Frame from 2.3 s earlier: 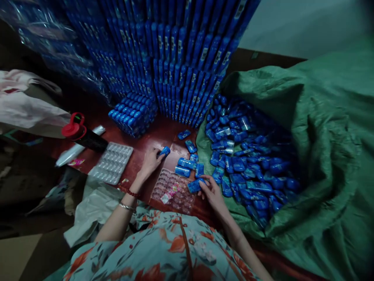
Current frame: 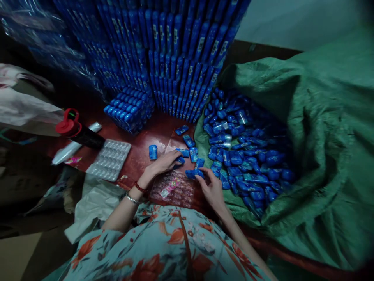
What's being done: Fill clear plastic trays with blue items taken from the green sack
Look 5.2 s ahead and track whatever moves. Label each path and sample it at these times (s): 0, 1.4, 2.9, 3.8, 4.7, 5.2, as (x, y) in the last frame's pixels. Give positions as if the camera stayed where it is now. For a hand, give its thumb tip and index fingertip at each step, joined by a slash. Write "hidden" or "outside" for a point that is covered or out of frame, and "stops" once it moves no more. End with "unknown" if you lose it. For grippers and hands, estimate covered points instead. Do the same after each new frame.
small blue packet: (153, 152) (151, 151) hidden (173, 170) stops
small blue packet: (193, 173) (184, 167) stops
small blue packet: (183, 153) (179, 155) hidden (184, 172) stops
small blue packet: hidden (190, 151) (190, 151) (191, 153) (170, 177) (171, 176)
small blue packet: hidden hidden (199, 165) (215, 172) (184, 179) (183, 178)
left hand: (180, 163)/(183, 158) (169, 157)/(171, 154) (171, 182)/(176, 180) (188, 154)/(189, 151) (165, 181)/(172, 175) (177, 183)/(180, 183)
right hand: (197, 175)/(197, 169) (189, 158)/(185, 154) (182, 180)/(177, 175) (214, 174)/(213, 167) (189, 182)/(183, 181) (187, 181)/(179, 175)

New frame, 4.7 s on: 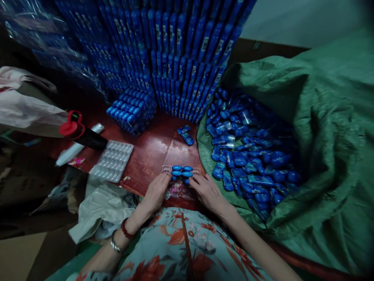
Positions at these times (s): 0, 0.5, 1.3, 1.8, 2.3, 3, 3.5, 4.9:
small blue packet: hidden hidden (183, 131) (153, 168) (172, 183) (177, 180) stops
small blue packet: (189, 140) (189, 140) (191, 141) (199, 190) (186, 184) stops
left hand: (169, 182)/(175, 176) (180, 185)/(183, 184) (184, 131)/(181, 128) (152, 171)/(148, 166) (166, 187)/(175, 179) (172, 187)/(179, 182) (175, 184)/(181, 176) (167, 172)/(167, 164)
right hand: (193, 183)/(187, 182) (191, 183)/(183, 176) (193, 144)/(195, 140) (204, 194)/(203, 185) (189, 188)/(184, 186) (192, 188)/(183, 181) (297, 160)/(309, 160) (206, 129)/(209, 130)

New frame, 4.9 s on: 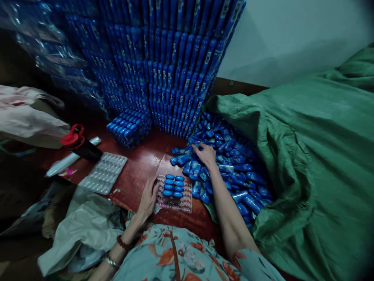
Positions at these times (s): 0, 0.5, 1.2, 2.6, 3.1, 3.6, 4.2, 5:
small blue packet: hidden (168, 155) (160, 156) (160, 202) (167, 198) (163, 197) stops
small blue packet: hidden hidden (185, 146) (178, 200) (176, 200) (174, 197) stops
small blue packet: hidden hidden hidden hidden hidden hidden (179, 150) (140, 183)
small blue packet: hidden hidden hidden hidden hidden (191, 166) (203, 182) (174, 206)
left hand: (157, 184)/(158, 176) (169, 157)/(168, 152) (157, 157)/(158, 156) (154, 209)/(158, 200) (164, 206)/(170, 203) (164, 172)/(168, 171) (179, 154)/(180, 146) (141, 183)/(137, 175)
right hand: (194, 145)/(196, 146) (186, 140)/(185, 135) (186, 145)/(186, 138) (179, 203)/(172, 199) (181, 204)/(170, 197) (198, 176)/(185, 165) (206, 183)/(207, 177) (177, 210)/(171, 211)

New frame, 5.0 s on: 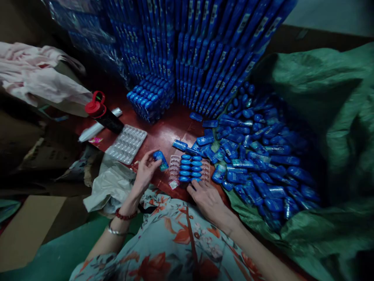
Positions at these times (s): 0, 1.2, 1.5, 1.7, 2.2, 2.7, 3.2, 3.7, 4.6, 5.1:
small blue packet: (160, 160) (180, 182) stops
small blue packet: (180, 145) (180, 145) (182, 147) (180, 147) (165, 152) (168, 155) (171, 158) (167, 155) (171, 153) (173, 151)
small blue packet: hidden (194, 149) (214, 158) (215, 165) (207, 160) (210, 162) (208, 163) (215, 158) (212, 160) (206, 158)
left hand: (162, 160)/(157, 151) (171, 163)/(176, 160) (180, 148)/(186, 143) (181, 146)/(184, 140) (166, 152)/(163, 144) (165, 160)/(167, 151) (169, 164)/(169, 155) (166, 157)/(165, 157) (167, 156)/(174, 151) (169, 153)/(175, 149)
right hand: (196, 192)/(190, 191) (198, 150)/(198, 148) (220, 161)/(220, 158) (221, 166)/(218, 159) (213, 159)/(211, 154) (212, 164)/(212, 158) (214, 168)/(210, 159) (217, 155)/(218, 164) (216, 163)/(214, 158) (210, 160)/(205, 157)

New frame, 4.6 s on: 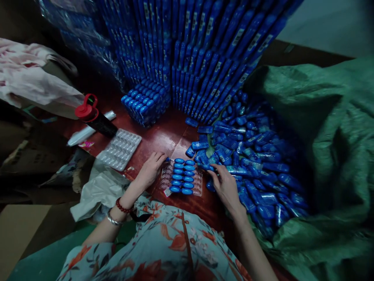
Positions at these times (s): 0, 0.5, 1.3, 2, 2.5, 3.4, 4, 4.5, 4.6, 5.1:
small blue packet: (206, 167) (202, 165) stops
small blue packet: (191, 151) (191, 151) (191, 151) (191, 144) (150, 161) (166, 165) stops
small blue packet: hidden hidden hidden (229, 153) (207, 172) (199, 169) stops
small blue packet: hidden hidden hidden hidden hidden hidden (202, 153) (166, 145) (152, 154) (160, 173)
small blue packet: hidden hidden hidden hidden hidden (214, 161) (227, 168) (207, 179) (206, 176) (196, 177)
left hand: (161, 163)/(169, 157) (164, 159)/(170, 155) (168, 162)/(173, 161) (187, 146)/(188, 141) (148, 164)/(144, 158) (165, 169)/(171, 166) (204, 164)/(199, 153) (163, 146)/(164, 144) (150, 156)/(150, 152) (156, 176)/(161, 171)
right hand: (210, 170)/(208, 165) (204, 167)/(200, 163) (201, 165)/(196, 163) (222, 151)/(225, 146) (203, 176)/(200, 168) (209, 162)/(209, 158) (225, 171)/(226, 168) (207, 181)/(203, 175) (208, 180)/(205, 172) (203, 184)/(196, 175)

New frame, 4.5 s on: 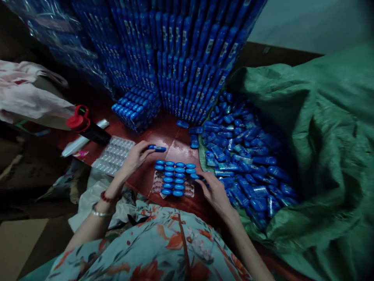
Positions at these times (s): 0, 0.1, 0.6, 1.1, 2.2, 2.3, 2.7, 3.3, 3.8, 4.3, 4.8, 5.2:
small blue packet: (157, 148) (144, 158) (153, 176) (157, 171) stops
small blue packet: (198, 177) (197, 175) (188, 177) (189, 175) (187, 169) stops
small blue packet: (194, 141) (194, 141) (194, 141) (194, 141) (181, 137) (168, 137) (141, 174) (155, 175) stops
small blue packet: hidden hidden hidden hidden (208, 170) (202, 177) (187, 176) stops
small blue packet: hidden hidden hidden hidden (195, 130) (195, 130) (195, 130) (195, 130) (195, 130) (192, 130) (131, 168) (150, 182)
small blue packet: hidden hidden hidden hidden hidden hidden hidden hidden (212, 153) (206, 156) (196, 161) (199, 169)
left hand: (154, 149)/(155, 147) (141, 160)/(142, 156) (150, 179)/(154, 174) (157, 177)/(165, 171) (180, 140)/(181, 139) (171, 139)/(171, 137) (139, 177)/(139, 171) (151, 181)/(161, 176) (166, 146)/(172, 146) (190, 135)/(195, 127) (134, 169)/(130, 165) (146, 184)/(151, 179)
right hand: (198, 180)/(194, 174) (199, 178)/(195, 171) (195, 183)/(188, 175) (192, 178)/(189, 172) (208, 168)/(208, 162) (204, 177)/(203, 171) (192, 179)/(183, 178) (191, 179)/(185, 175) (214, 159)/(215, 153) (214, 163)/(210, 161) (202, 169)/(191, 162) (203, 174)/(199, 168)

